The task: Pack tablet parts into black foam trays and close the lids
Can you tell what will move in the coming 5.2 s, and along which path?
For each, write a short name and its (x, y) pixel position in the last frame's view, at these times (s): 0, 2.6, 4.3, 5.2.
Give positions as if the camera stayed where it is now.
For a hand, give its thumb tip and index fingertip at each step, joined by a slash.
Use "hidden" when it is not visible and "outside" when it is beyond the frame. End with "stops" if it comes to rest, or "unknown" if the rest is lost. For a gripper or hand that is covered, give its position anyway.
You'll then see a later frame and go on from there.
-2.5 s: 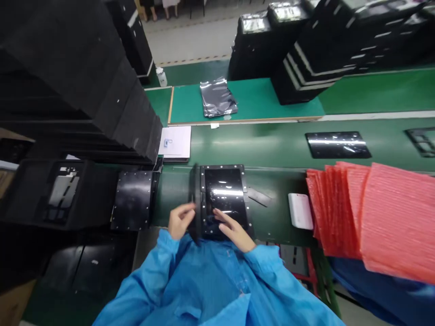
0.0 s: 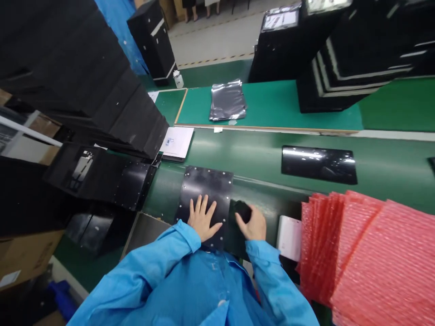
black studded fixture lid: (206, 203) (122, 183) (167, 193) (167, 193)
small flat pry tool: (243, 211) hidden hidden (231, 212)
left hand: (220, 223)/(215, 201) (84, 187)/(105, 178) (149, 205)/(153, 204) (168, 227)/(173, 221)

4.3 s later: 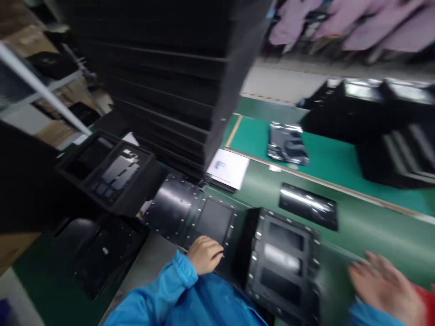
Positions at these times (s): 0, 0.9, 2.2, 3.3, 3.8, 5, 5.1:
black studded fixture lid: (212, 225) (212, 225) (212, 225) (212, 225) (215, 225) (292, 264) (290, 263)
black slotted fixture tray: (284, 264) (284, 264) (283, 259) (300, 267) (288, 257) hidden hidden
glossy black tablet panel: (309, 206) hidden (280, 255) (291, 263) (286, 256) hidden hidden
left hand: (219, 252)/(222, 251) (248, 296)/(247, 283) (258, 281)/(246, 250) (282, 319)/(284, 325) (215, 236)/(211, 221) outside/(300, 292) (293, 321)/(292, 287)

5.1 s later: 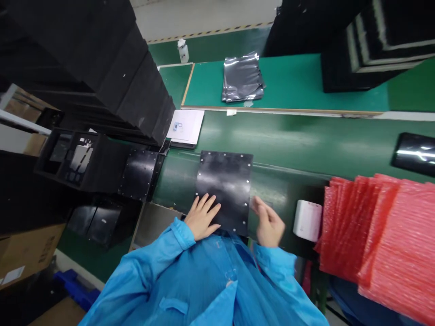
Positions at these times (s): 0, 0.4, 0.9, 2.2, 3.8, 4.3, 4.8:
black studded fixture lid: (139, 175) (141, 171) (163, 186) (226, 184) hidden hidden (214, 182)
left hand: (216, 224)/(219, 204) (132, 168)/(126, 164) unknown
right hand: (259, 204)/(255, 199) (182, 184)/(180, 182) (170, 189)/(175, 186) (262, 199)/(253, 191) unknown

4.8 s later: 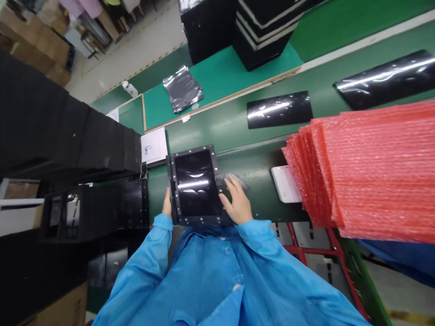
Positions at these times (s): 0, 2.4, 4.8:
black slotted fixture tray: (197, 186) (178, 183) (178, 183)

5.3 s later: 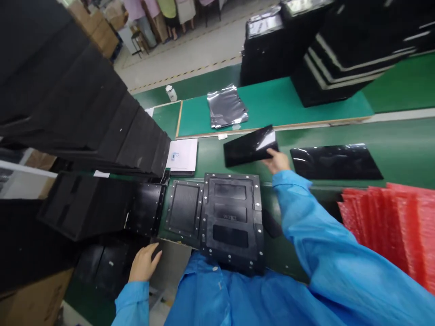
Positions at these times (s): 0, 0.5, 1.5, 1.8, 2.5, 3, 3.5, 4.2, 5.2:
black studded fixture lid: (184, 209) (184, 209) (184, 209) (184, 209) (184, 209) (184, 209) (186, 206) (200, 219) (238, 222)
glossy black tablet panel: (250, 147) (243, 172) (231, 214) (231, 214) (231, 214) (232, 214) (236, 208) (236, 208) hidden
left hand: (158, 251)/(161, 245) (174, 242)/(178, 236) (209, 240)/(202, 216) (210, 180)/(208, 174) (226, 264)/(231, 256) (222, 260)/(228, 252) (179, 214)/(174, 205) (242, 274)/(237, 240) (213, 238)/(213, 225)

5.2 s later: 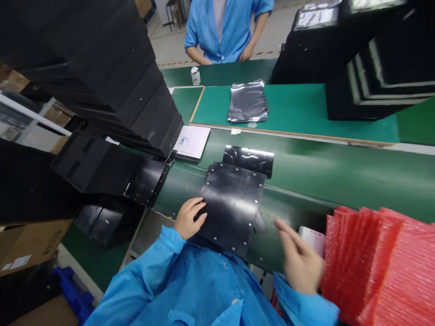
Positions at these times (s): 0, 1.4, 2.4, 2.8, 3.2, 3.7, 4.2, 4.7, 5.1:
black studded fixture lid: (230, 206) (203, 199) hidden hidden hidden hidden hidden hidden hidden
black studded fixture lid: (145, 180) (167, 195) (227, 203) (227, 200) (241, 210) (239, 209) (231, 207) (207, 194) (196, 191)
black fixture tray with panel: hidden hidden hidden hidden hidden hidden hidden (233, 209) (223, 205)
small flat pry tool: (259, 222) hidden (279, 228) (272, 221) (278, 219) (263, 223) (266, 220) (275, 221) (275, 221)
left hand: (204, 213)/(206, 204) (159, 189)/(160, 185) (241, 227)/(241, 206) (246, 240)/(240, 206) (260, 263)/(252, 216) (258, 257)/(250, 216) (258, 257)/(244, 212) (208, 219)/(207, 183) (194, 202)/(198, 184)
right hand: (280, 227)/(276, 217) (167, 198)/(174, 194) (267, 228)/(273, 218) (280, 231)/(279, 224) (277, 225)/(273, 215) (275, 231)/(271, 222) (267, 228)/(263, 213) (258, 213)/(256, 198) (238, 208)/(253, 195)

